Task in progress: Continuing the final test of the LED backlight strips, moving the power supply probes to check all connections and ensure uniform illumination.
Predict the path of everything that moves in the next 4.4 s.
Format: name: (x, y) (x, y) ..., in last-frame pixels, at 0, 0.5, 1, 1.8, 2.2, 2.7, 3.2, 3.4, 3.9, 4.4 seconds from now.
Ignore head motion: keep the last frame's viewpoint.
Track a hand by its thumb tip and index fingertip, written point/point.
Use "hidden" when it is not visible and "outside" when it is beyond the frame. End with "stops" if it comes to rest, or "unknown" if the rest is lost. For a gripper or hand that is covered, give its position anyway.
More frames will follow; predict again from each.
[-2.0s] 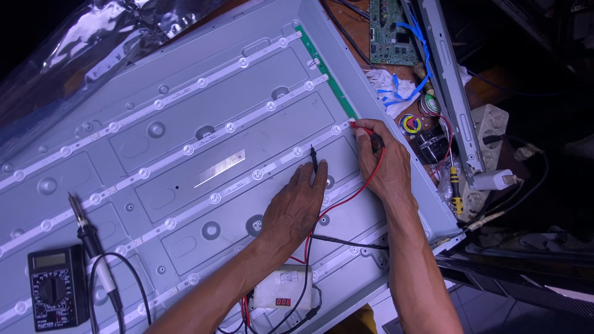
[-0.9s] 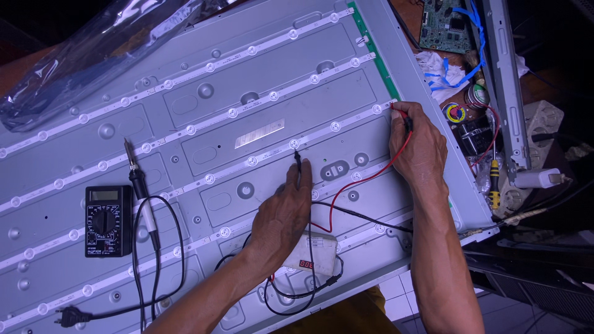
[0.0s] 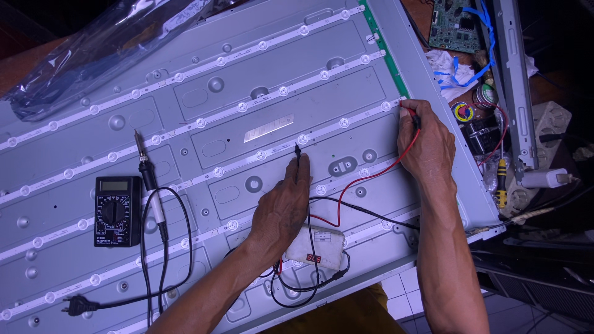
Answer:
red test probe: (412, 114) (413, 114) (413, 115) (414, 115) (414, 115) (415, 114) (389, 120) (321, 146) (305, 166) (309, 157)
black test probe: (298, 157) (298, 157) (297, 157) (298, 157) (298, 157) (298, 158) (291, 169) (277, 178) (221, 209) (216, 210)
left hand: (307, 190)/(305, 159) (308, 186)/(304, 156) (310, 181)/(302, 155) (310, 182)/(304, 155) (311, 181)/(303, 156) (310, 179)/(303, 156) (304, 189)/(295, 166) (287, 205)/(282, 175) (231, 237)/(231, 209) (232, 226)/(220, 209)
right hand: (410, 111)/(405, 105) (410, 111)/(405, 105) (411, 111)/(406, 105) (410, 112)/(405, 106) (410, 112)/(404, 106) (410, 113)/(405, 106) (383, 119)/(378, 108) (310, 147)/(304, 137) (289, 166)/(289, 161) (300, 157)/(300, 151)

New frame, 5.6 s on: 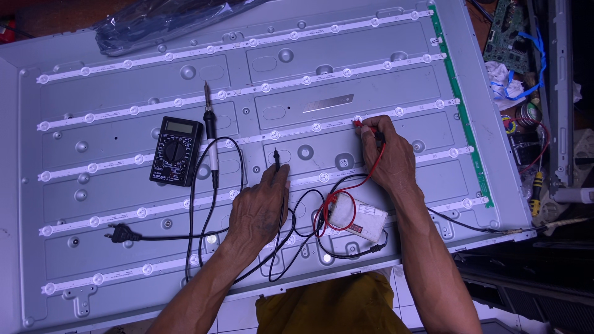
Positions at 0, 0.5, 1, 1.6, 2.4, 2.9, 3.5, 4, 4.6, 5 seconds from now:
red test probe: (373, 131) (372, 131) (364, 122) (363, 124) (365, 125) (373, 121) (375, 122) (372, 125) (350, 197) (340, 187)
black test probe: (277, 161) (276, 161) (257, 157) (237, 155) (235, 150) (235, 150) (237, 151) (237, 154) (237, 154) (229, 155)
white LED tester box with red display: (357, 217) (357, 217) (357, 217) (357, 217) (357, 217) (357, 217) (357, 217) (357, 217) (346, 212) (337, 210)
left hand: (286, 184)/(288, 166) (287, 186)/(288, 166) (267, 190)/(267, 160) (237, 166)/(238, 149) (233, 161)/(237, 147) (233, 162)/(236, 147) (236, 163)/(239, 149) (238, 165)/(239, 149) (236, 166)/(239, 150) (228, 171)/(231, 147)
right hand: (366, 127)/(363, 126) (366, 130)/(362, 128) (358, 125)/(359, 124) (357, 126)/(358, 126) (360, 124)/(361, 126) (366, 121)/(366, 123) (368, 122)/(366, 123) (365, 126)/(366, 127) (340, 231)/(339, 198) (333, 231)/(332, 189)

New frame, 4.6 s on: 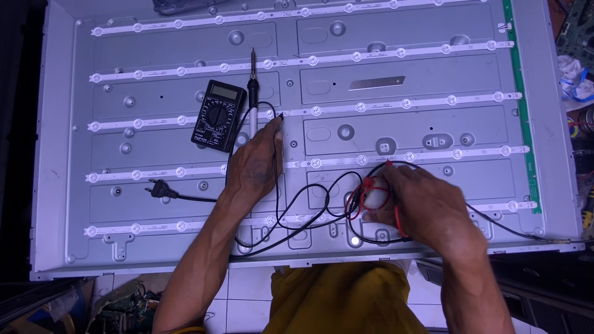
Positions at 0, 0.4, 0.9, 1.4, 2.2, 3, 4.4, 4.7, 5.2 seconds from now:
red test probe: (391, 181) (381, 170) (288, 139) (283, 139) (293, 108) (294, 112) (284, 115) stops
black test probe: (279, 123) (274, 122) (248, 141) (214, 146) (197, 143) (173, 128) (112, 138) (112, 137) (115, 134)
white LED tester box with red display: (382, 197) (374, 193) (302, 163) (292, 152) (311, 157) stops
left hand: (278, 135)/(281, 120) (272, 138)/(276, 115) (251, 157)/(254, 134) (211, 153)/(218, 142) (196, 152)/(208, 145) (179, 143)/(186, 131) (106, 145)/(114, 139) stops
right hand: (377, 214)/(378, 181) (368, 213)/(372, 171) (300, 179)/(284, 147) (293, 168)/(274, 140) (282, 111)/(278, 110) (283, 115)/(283, 113) (279, 116)/(290, 121) stops

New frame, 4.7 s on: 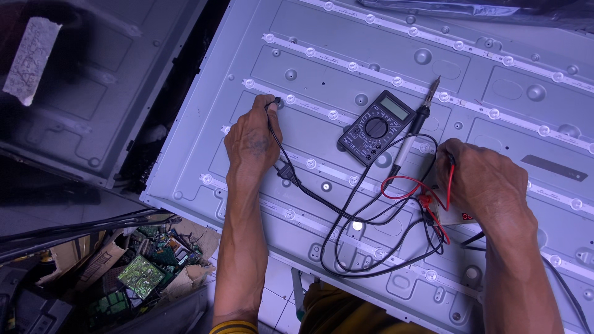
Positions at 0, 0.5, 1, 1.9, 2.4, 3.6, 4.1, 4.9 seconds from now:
black test probe: (274, 102) (277, 100) (277, 101) (277, 101) (276, 102) (242, 92) (236, 90) (237, 89)
left hand: (269, 108)/(272, 102) (270, 106)/(274, 102) (272, 107)/(275, 102) (271, 108)/(273, 102) (271, 108)/(275, 102) (238, 101)/(241, 92) (232, 95)/(235, 88) (234, 95)/(237, 87)

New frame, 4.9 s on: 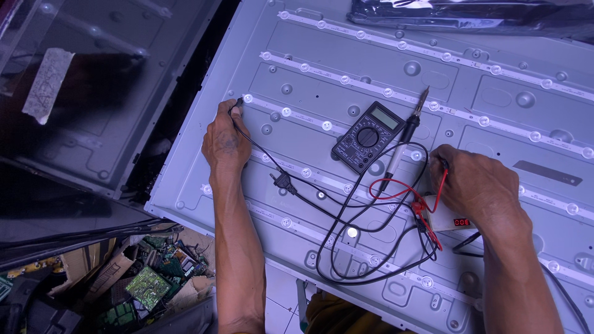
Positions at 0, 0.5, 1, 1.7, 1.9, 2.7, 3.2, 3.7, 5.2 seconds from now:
red test probe: (443, 161) (443, 162) (446, 165) (466, 172) (467, 173) (465, 172) (490, 176) outside outside
black test probe: (236, 105) (248, 115) (292, 137) (296, 138) (297, 136) (296, 136) (305, 138) (444, 161) (579, 228)
white LED tester box with red display: (447, 215) (447, 215) (447, 215) (447, 215) (447, 215) (447, 215) (447, 215) (445, 203) (530, 243)
left hand: (232, 110)/(235, 103) (244, 119)/(252, 113) (296, 143)/(297, 150) (301, 140)/(301, 152) (303, 139)/(301, 151) (305, 139)/(304, 152) (311, 136)/(316, 147) (448, 164)/(449, 163) (564, 230)/(578, 228)
right hand: (436, 161)/(439, 166) (436, 159)/(437, 162) (442, 165)/(441, 165) (460, 170)/(447, 169) (460, 170)/(447, 169) (459, 170)/(447, 168) (484, 173)/(469, 165) outside outside

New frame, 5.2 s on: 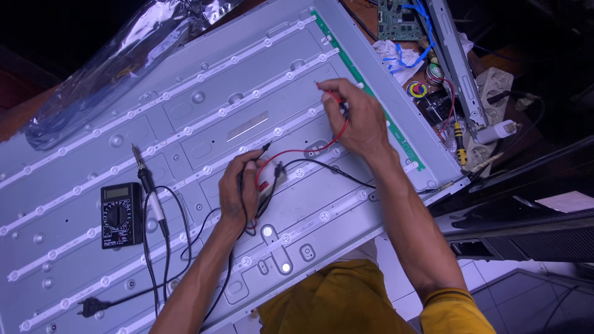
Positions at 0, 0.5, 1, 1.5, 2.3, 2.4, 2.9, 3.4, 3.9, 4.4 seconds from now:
red test probe: (335, 96) (380, 81) (377, 89) (375, 90) stops
black test probe: (258, 154) (287, 139) (293, 129) (237, 163) (230, 183) (231, 181) (232, 180) (235, 174) (236, 174) (223, 184)
white LED tester box with red display: (268, 178) (300, 164) (304, 160) (295, 166) stops
left hand: (250, 164)/(261, 153) (282, 147)/(292, 137) (286, 139)/(297, 129) (232, 172)/(244, 162) (230, 183)/(238, 181) (230, 182)/(238, 180) (232, 182)/(240, 178) (234, 178)/(242, 172) (236, 182)/(240, 174) (225, 181)/(233, 182)
right hand: (326, 95)/(317, 86) (372, 72)/(361, 75) (368, 85)/(363, 84) (368, 89)/(362, 85) stops

